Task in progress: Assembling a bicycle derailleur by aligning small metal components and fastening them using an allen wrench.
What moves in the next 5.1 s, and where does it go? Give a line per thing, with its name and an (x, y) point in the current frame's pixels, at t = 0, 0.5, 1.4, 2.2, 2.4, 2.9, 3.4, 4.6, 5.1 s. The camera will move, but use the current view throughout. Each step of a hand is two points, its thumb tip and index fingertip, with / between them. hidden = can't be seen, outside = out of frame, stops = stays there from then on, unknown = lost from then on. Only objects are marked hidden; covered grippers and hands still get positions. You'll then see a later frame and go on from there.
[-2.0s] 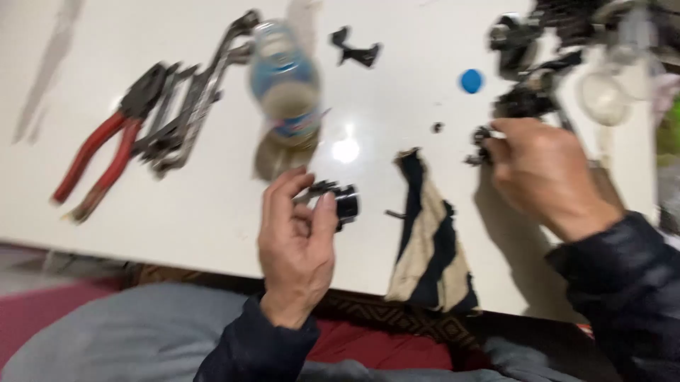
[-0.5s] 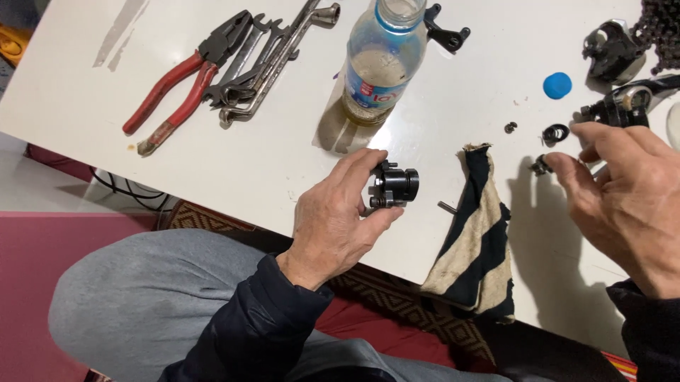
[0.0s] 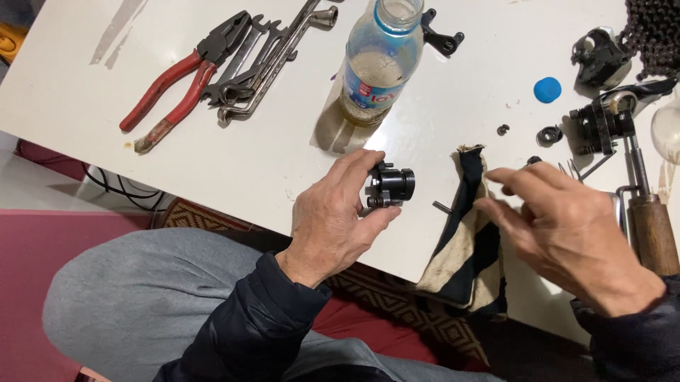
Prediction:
dark L-shaped allen wrench: (442, 208) (442, 208) (442, 208) (442, 208) (442, 208) (445, 208) (441, 207) (511, 158) (427, 194)
left hand: (397, 211)/(378, 155) (396, 214)/(379, 154) (392, 214)/(388, 156) (399, 219)/(382, 151) (387, 213)/(377, 143) (374, 194)/(391, 159) (366, 192)/(388, 158) (377, 190)/(397, 162) (386, 198)/(395, 168)
right hand: (487, 210)/(494, 179) (427, 216)/(429, 184) (420, 205)/(411, 184) (477, 184)/(481, 171) (533, 186)/(538, 168) (454, 225)/(459, 205) (448, 216)/(453, 209) (522, 182)/(519, 154) (430, 207)/(428, 201)

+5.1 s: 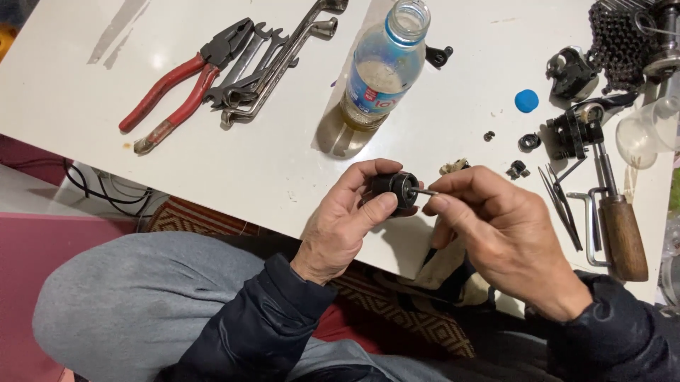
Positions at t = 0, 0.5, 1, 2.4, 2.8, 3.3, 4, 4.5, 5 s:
dark L-shaped allen wrench: (428, 193) (426, 194) (436, 194) (455, 212) stops
clear plastic bottle with blue label: (384, 70) (384, 70) (384, 70) (384, 71) (382, 73) (381, 72) (381, 74) (379, 79) (429, 53)
blue bottle cap: (526, 101) (526, 101) (526, 101) (463, 11) (404, 29) (409, 21) (408, 25) (408, 17) outside
left hand: (392, 196)/(398, 169) (400, 202)/(402, 171) (422, 196)/(412, 165) (412, 112)/(372, 36) (408, 107)/(379, 41) (406, 108)/(375, 34) (403, 110)/(377, 37) (415, 109)/(385, 32) (420, 133)/(353, 42)
right hand: (432, 205)/(430, 199) (430, 202)/(429, 208) (447, 189)/(450, 186) (477, 41)/outside (423, 26)/(383, 12) (412, 42)/outside (407, 46)/(408, 8) (369, 8)/(443, 38) outside

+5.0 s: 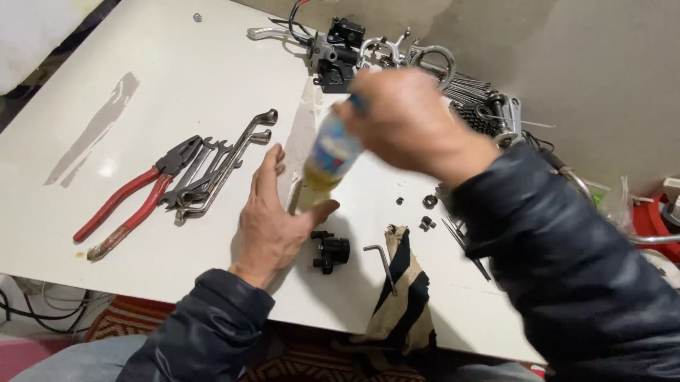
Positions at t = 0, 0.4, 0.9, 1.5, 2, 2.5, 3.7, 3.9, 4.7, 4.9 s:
black cylindrical metal housing: (330, 251) (330, 251) (330, 251) (330, 251) (330, 251) (331, 254) (330, 242) (323, 242) (302, 232) (294, 239)
clear plastic bottle with blue label: (333, 152) (435, 72) (458, 86) (434, 123) stops
blue bottle cap: (358, 103) (471, 25) (493, 44) hidden hidden hidden hidden hidden hidden hidden
left hand: (337, 205)/(279, 149) (308, 192)/(293, 176) (308, 194)/(298, 180) (308, 195)/(300, 185) (314, 197)/(309, 197) (329, 286)/(313, 232) (341, 278)/(320, 218) (337, 272)/(315, 215) (304, 245)/(303, 206) (296, 233)/(303, 215)
right hand: (339, 106)/(369, 111) (449, 29)/(469, 32) (479, 44)/(491, 44) (411, 127)/(419, 103) (385, 285)/(382, 251) (343, 272)/(338, 235) (335, 265)/(331, 230) (351, 261)/(344, 222) (380, 268)/(388, 257) (383, 262)/(387, 259)

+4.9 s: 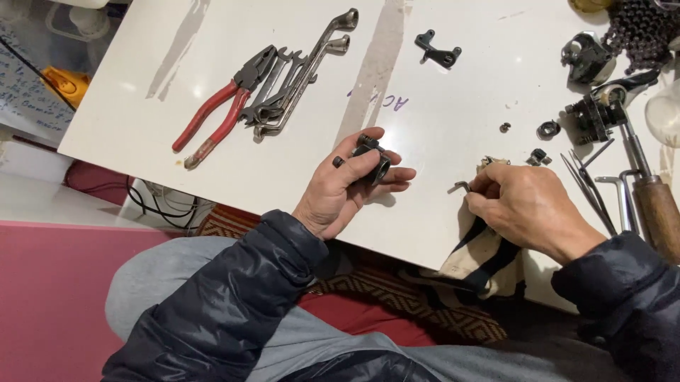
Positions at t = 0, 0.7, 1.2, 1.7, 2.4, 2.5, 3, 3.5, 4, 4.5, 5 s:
black cylindrical metal housing: (369, 162) (371, 157) (388, 161) (389, 162) (392, 171) (393, 172) (397, 191) (394, 173) (391, 171) (397, 193) (394, 182)
dark L-shaped allen wrench: (465, 189) (440, 188) (426, 186) (423, 194) (421, 185) (420, 182) (417, 195) (424, 173) (424, 205) (418, 192) (425, 176)
left hand: (372, 154)/(381, 135) (368, 152)/(380, 127) (386, 165)/(387, 129) (394, 174)/(385, 134) (389, 163)/(392, 128) (388, 163)/(396, 136) (401, 173)/(420, 167) (392, 169)/(403, 143) (402, 179)/(398, 148) (400, 169)/(413, 169) (392, 164)/(406, 157)
right hand: (470, 198)/(475, 196) (436, 189)/(426, 172) (420, 180)/(418, 185) (421, 175)/(411, 187) (416, 183)/(419, 210) (416, 186)/(418, 206) (436, 182)/(428, 183) (432, 182)/(429, 188) (421, 181)/(420, 205) (428, 180)/(425, 179) (427, 184)/(426, 178)

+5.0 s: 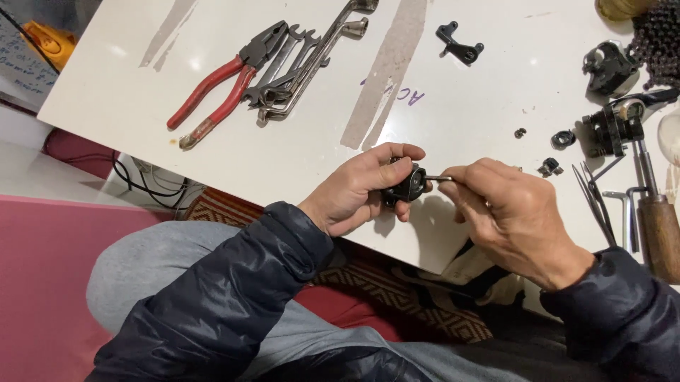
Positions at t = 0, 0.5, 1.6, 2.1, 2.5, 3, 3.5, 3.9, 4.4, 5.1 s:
black cylindrical metal housing: (405, 181) (408, 177) (403, 194) (407, 163) (406, 171) (414, 174) (417, 173) (416, 169) (406, 166) (403, 169)
dark L-shaped allen wrench: (442, 179) (447, 210) (426, 199) (452, 186) (456, 195) (458, 203) stops
small black lever arm: (461, 51) (461, 51) (461, 51) (461, 51) (461, 51) (461, 51) (461, 51) (461, 51) (455, 50) (446, 158)
left hand: (408, 163)/(421, 157) (428, 197)/(420, 151) (416, 186)/(422, 177) (411, 187)/(412, 128) (429, 209)/(417, 142) (444, 209)/(434, 153) (449, 207)/(436, 152) (448, 209)/(425, 147) (438, 195)/(428, 152) (434, 201)/(416, 154)
right hand: (444, 188)/(442, 182) (440, 185)/(440, 216) (451, 195)/(436, 184) (442, 184)/(451, 169) (462, 180)/(468, 166) (611, 188)/(608, 185) (624, 177)/(626, 173) (510, 110)/(513, 97) (461, 55)/(459, 40) (451, 162)/(451, 142)

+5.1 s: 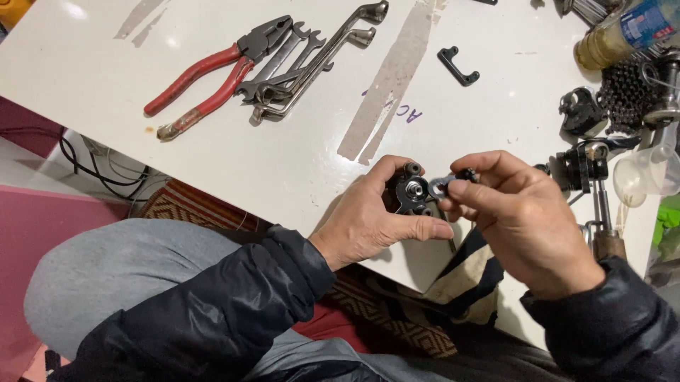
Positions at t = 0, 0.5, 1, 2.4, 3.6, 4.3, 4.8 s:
black cylindrical metal housing: (411, 191) (412, 189) (421, 186) (418, 188) (414, 181) (406, 177) (389, 170)
dark L-shaped allen wrench: (449, 239) (449, 239) (449, 239) (449, 239) (449, 239) (435, 201) (432, 206)
small black lever arm: (450, 184) (439, 190) (437, 191) (432, 186) (444, 184) (437, 182) (437, 182)
left hand: (448, 230)/(420, 176) (418, 184)/(424, 177) (421, 196)/(425, 168) (424, 198)/(432, 166) (409, 176)/(419, 164) (398, 167)/(419, 156) (371, 146)/(412, 152)
right hand: (455, 188)/(456, 168) (449, 201)/(449, 184) (446, 193)/(453, 192) (439, 191)/(447, 186) (445, 213)/(453, 196) (442, 200)/(450, 201) (442, 197)/(447, 201)

